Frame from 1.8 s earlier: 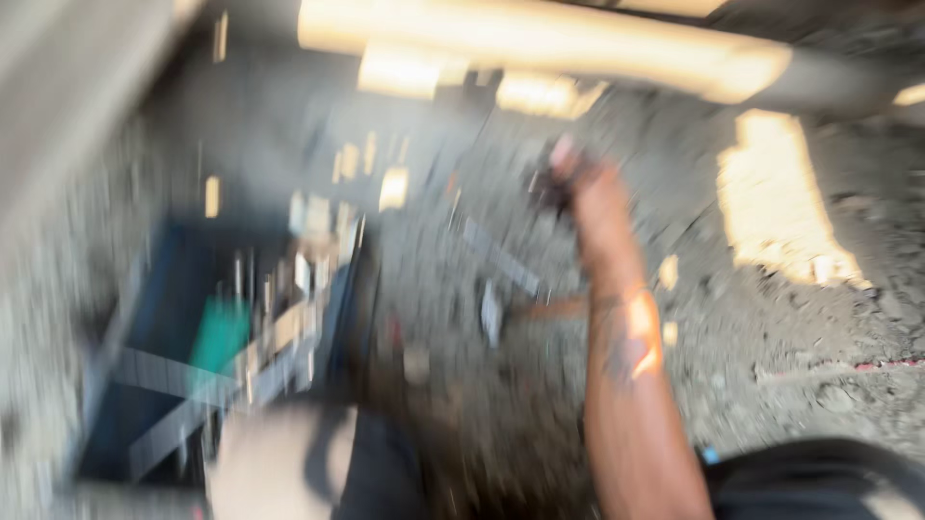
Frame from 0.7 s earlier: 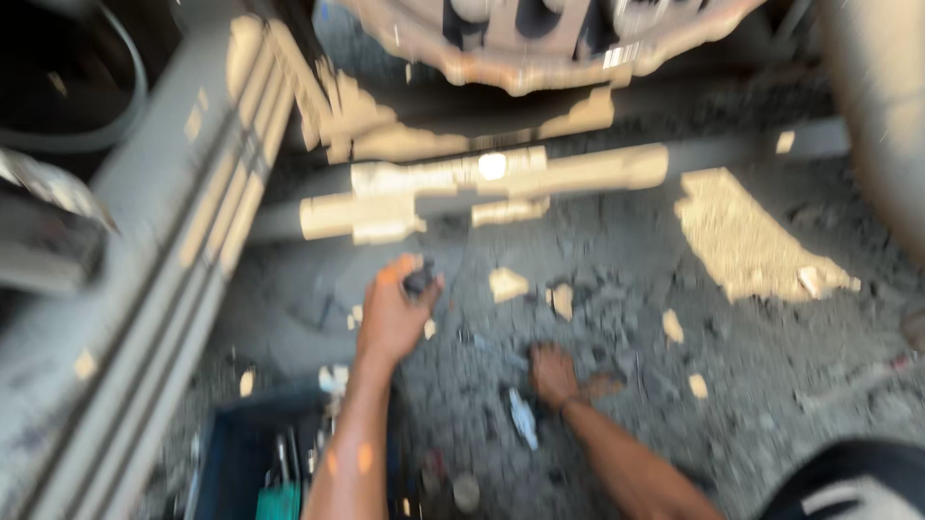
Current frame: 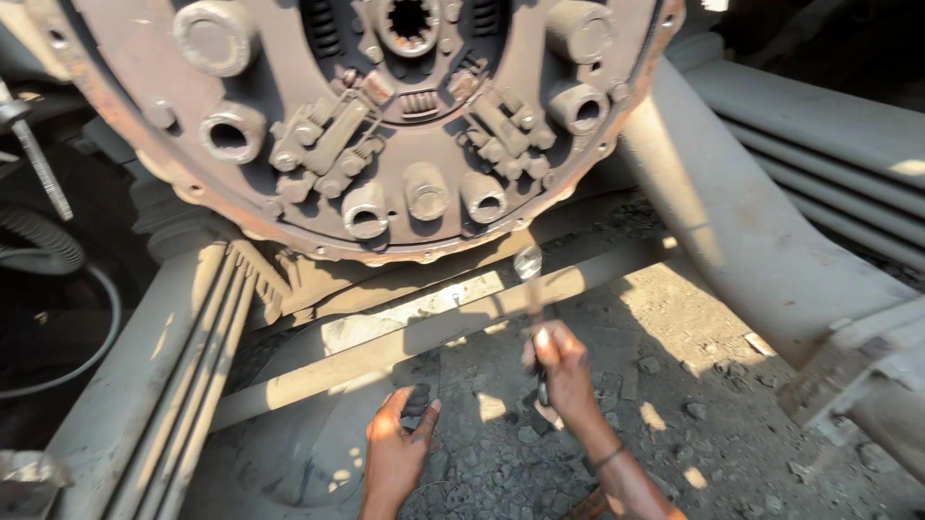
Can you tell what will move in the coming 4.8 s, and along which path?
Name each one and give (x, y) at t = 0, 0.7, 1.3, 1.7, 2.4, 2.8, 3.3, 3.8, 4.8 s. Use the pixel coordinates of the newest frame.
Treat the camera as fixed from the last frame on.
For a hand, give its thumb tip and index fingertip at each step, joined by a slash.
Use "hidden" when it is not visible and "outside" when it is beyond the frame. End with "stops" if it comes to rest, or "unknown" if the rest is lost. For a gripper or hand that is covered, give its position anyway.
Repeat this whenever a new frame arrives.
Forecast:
metal ring wrench: (536, 325) (574, 244) (573, 243) (571, 247) (564, 268) (584, 247) (598, 234) (602, 233) (504, 262)
handful of dark bolts: (415, 406) (441, 406) hidden hidden hidden hidden hidden hidden hidden
left hand: (434, 407)/(422, 392) (466, 402)/(449, 385) (402, 326)/(372, 306) (278, 63)/outside (251, 92)/(158, 13) (251, 73)/outside (248, 67)/outside (257, 62)/outside (244, 77)/(149, 12)
right hand: (537, 334)/(524, 337) (582, 249)/(575, 275) (581, 248)/(586, 286) (588, 252)/(587, 287) (571, 271)/(552, 308) (593, 251)/(602, 289) (606, 237)/(618, 270) (612, 235)/(629, 268) (514, 276)/(484, 310)

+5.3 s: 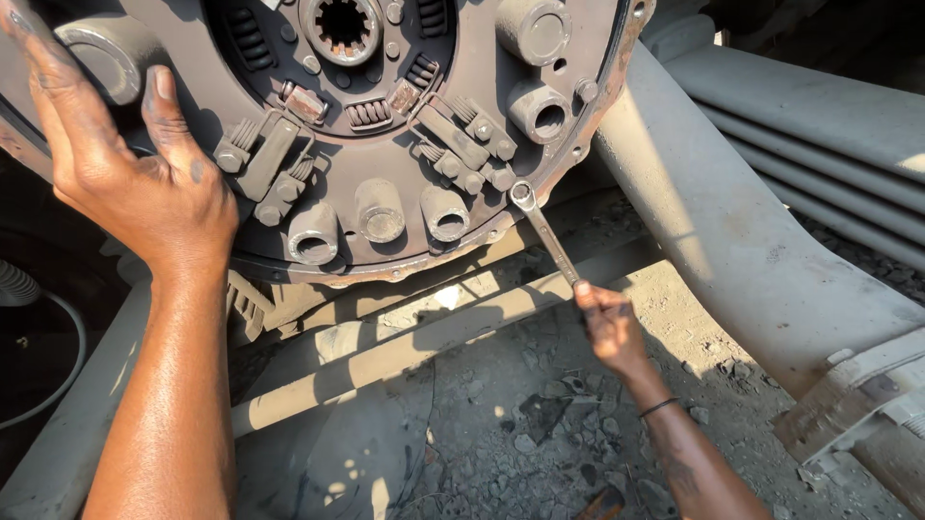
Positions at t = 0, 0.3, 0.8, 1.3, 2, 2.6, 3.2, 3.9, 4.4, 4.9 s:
metal ring wrench: (562, 260) (561, 262) (474, 279) (575, 258) (495, 283) (583, 252) (571, 258) (567, 270) (508, 289) (582, 245)
round clutch pressure plate: (343, 55) (343, 55) (343, 55) (343, 55) (343, 55) (343, 55) (343, 55) (343, 55) (343, 55) (332, 32)
hex bolt: (522, 192) (521, 195) (521, 192) (521, 193) (522, 199) (523, 192) (511, 196) (513, 206) (503, 206) (504, 202)
left hand: (169, 116)/(47, 50) (168, 113)/(41, 40) (169, 88)/(27, 25) (168, 103)/(32, 37) (167, 93)/(29, 30) (165, 89)/(35, 30) (503, 238)/(383, 149) (514, 206)/(404, 117) (513, 206)/(405, 107) (513, 201)/(412, 105)
right hand: (575, 283)/(582, 319) (574, 276)/(589, 313) (475, 303)/(442, 342) (581, 269)/(589, 310) (493, 310)/(472, 346) (601, 261)/(619, 301) (576, 276)/(589, 297) (577, 284)/(573, 316) (515, 309)/(503, 350) (598, 255)/(616, 272)

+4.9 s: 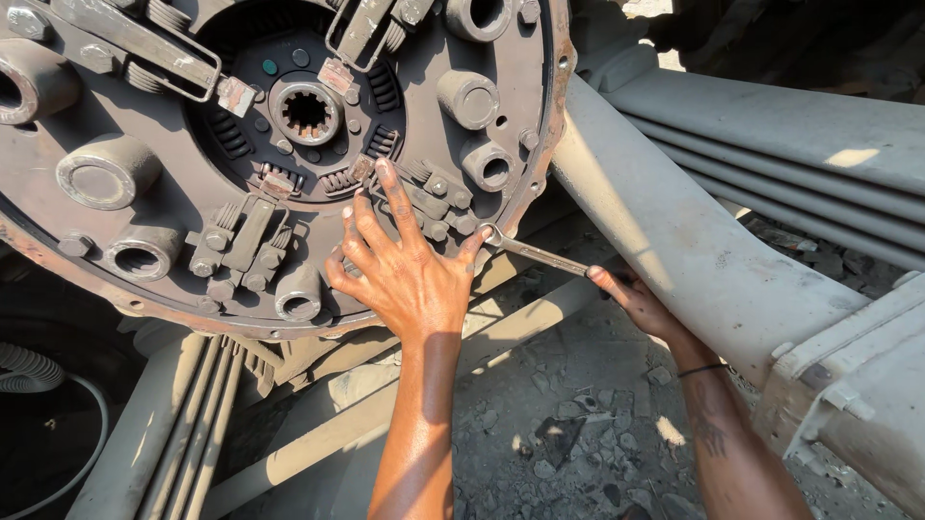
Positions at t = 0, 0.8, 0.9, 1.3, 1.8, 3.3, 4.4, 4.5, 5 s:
metal ring wrench: (567, 264) (566, 297) (534, 334) (518, 322) (541, 288) (544, 282) (521, 347) (487, 361) (503, 329)
round clutch pressure plate: (306, 116) (371, 191) (344, 173) (311, 128) (311, 122) (318, 117) (327, 198) (327, 171) (319, 120)
hex bolt: (488, 234) (515, 264) (507, 278) (476, 269) (471, 258) (461, 271) (481, 298) (452, 309) (435, 295)
left hand: (488, 235)/(381, 166) (475, 241)/(402, 187) (472, 243)/(401, 184) (473, 270)/(396, 192) (472, 253)/(398, 181) (459, 268)/(402, 184) (408, 243)/(406, 191) (419, 256)/(402, 194) (431, 295)/(398, 202)
right hand: (582, 272)/(604, 286) (570, 306)/(574, 322) (538, 341)/(543, 362) (536, 338)/(546, 361) (562, 297)/(579, 319) (576, 287)/(604, 276) (525, 348)/(539, 365) (493, 375)/(497, 395) (531, 350)/(525, 338)

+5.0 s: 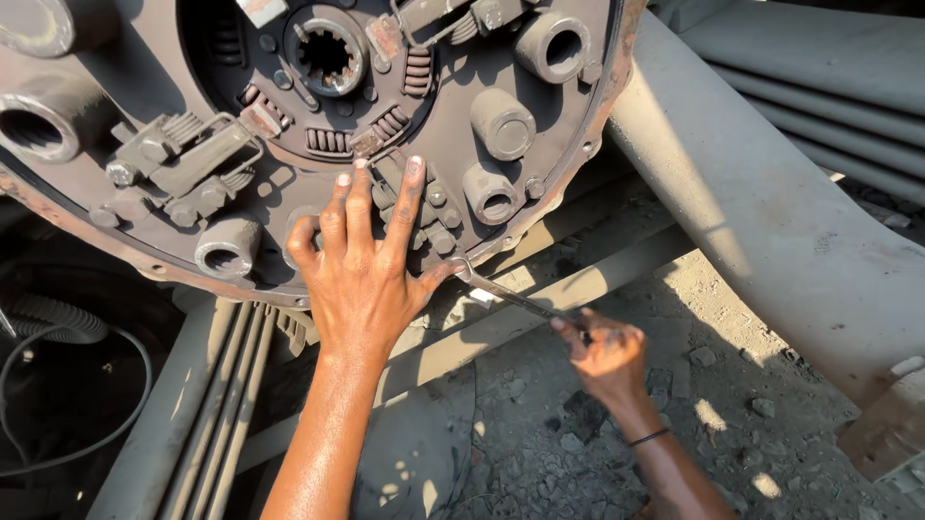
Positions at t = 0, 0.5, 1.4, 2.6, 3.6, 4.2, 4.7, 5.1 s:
metal ring wrench: (532, 306) (562, 264) (501, 333) (517, 314) (441, 445) (466, 421) (455, 421) (463, 423)
round clutch pressure plate: (327, 69) (327, 83) (344, 120) (335, 75) (335, 46) stops
hex bolt: (535, 188) (535, 188) (535, 188) (535, 188) (535, 188) (541, 187) (530, 204) (521, 216)
hex bolt: (460, 267) (466, 259) (449, 286) (452, 280) hidden hidden hidden hidden
left hand: (453, 270)/(415, 167) (451, 262)/(416, 166) (435, 259)/(419, 171) (431, 269)/(420, 168) (412, 403)/(436, 404) (456, 379)/(470, 377) (453, 398)/(462, 400) (464, 402)/(472, 408)
right hand: (561, 331)/(555, 317) (588, 267)/(628, 266) (511, 354)/(524, 366) (529, 323)/(549, 332) (505, 337)/(513, 330) (541, 173)/(570, 181) (524, 191)/(556, 180) (521, 194)/(549, 183)

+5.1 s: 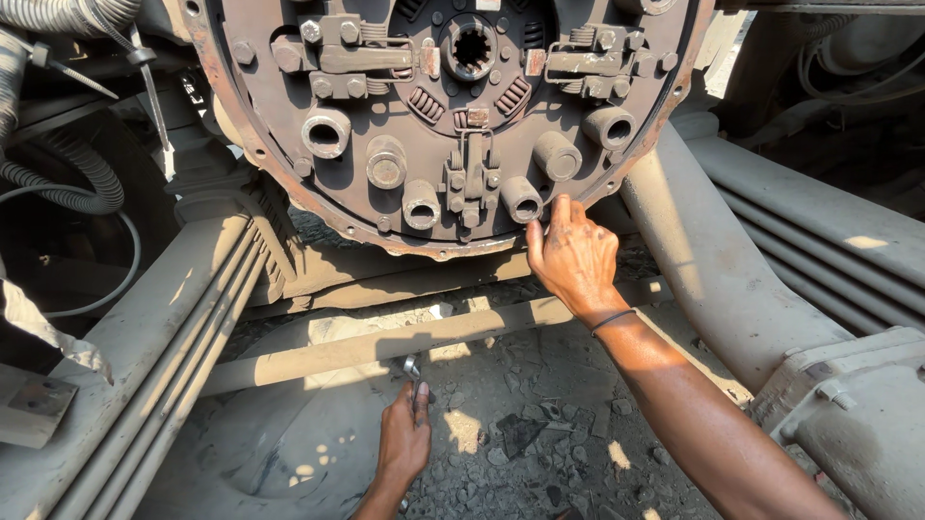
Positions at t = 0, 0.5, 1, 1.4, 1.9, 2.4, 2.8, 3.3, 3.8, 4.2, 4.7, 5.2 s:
right hand: (536, 214)/(558, 213) (539, 214)/(560, 216) (541, 213)/(558, 223) (540, 210)/(557, 221) (540, 212)/(557, 224) (535, 217)/(557, 223) (539, 210)/(555, 225) (539, 219)/(554, 223) (415, 269)/(440, 280) (376, 202)/(395, 243) (379, 193)/(389, 244) (380, 216)/(381, 257)

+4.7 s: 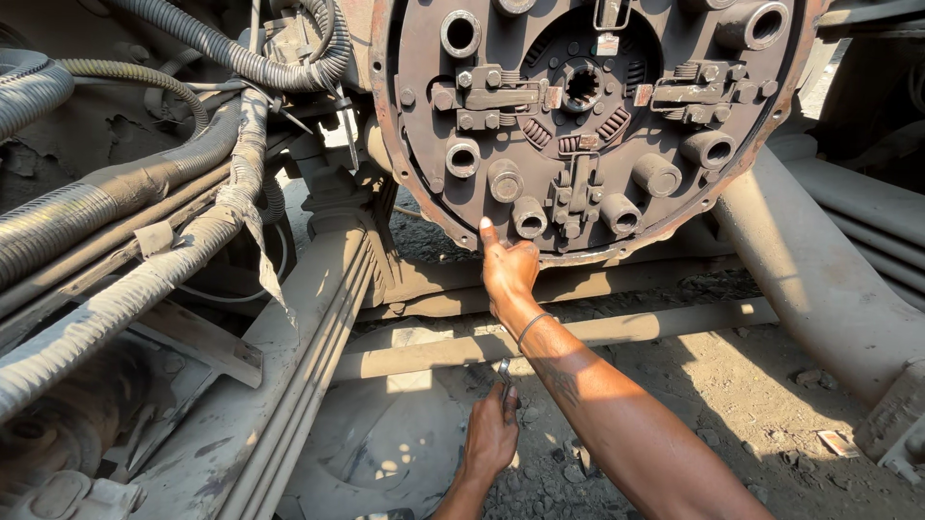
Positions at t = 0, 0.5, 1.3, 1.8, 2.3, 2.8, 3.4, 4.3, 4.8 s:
metal ring wrench: (506, 399) (498, 400) (654, 292) (637, 292) (635, 299) (612, 295) (657, 286) (652, 292) (580, 298)
handful of dark bolts: hidden hidden (508, 404) (498, 417) (492, 429) (502, 430) (511, 437) (513, 439) (519, 436)
left hand: (513, 386)/(508, 392) (508, 383)/(507, 391) (526, 403)/(516, 389) (523, 407)/(511, 400) (517, 421)/(507, 414) (529, 425)/(514, 417) (536, 433)/(521, 425) (540, 435)/(527, 429) (549, 435)/(529, 426)
right hand: (485, 211)/(490, 256) (487, 231)/(483, 267) (662, 292)/(660, 299) (639, 283)/(624, 290) (644, 292)/(630, 320) (626, 279)/(599, 296) (661, 280)/(659, 290) (655, 289)/(654, 312) (599, 293)/(564, 309)

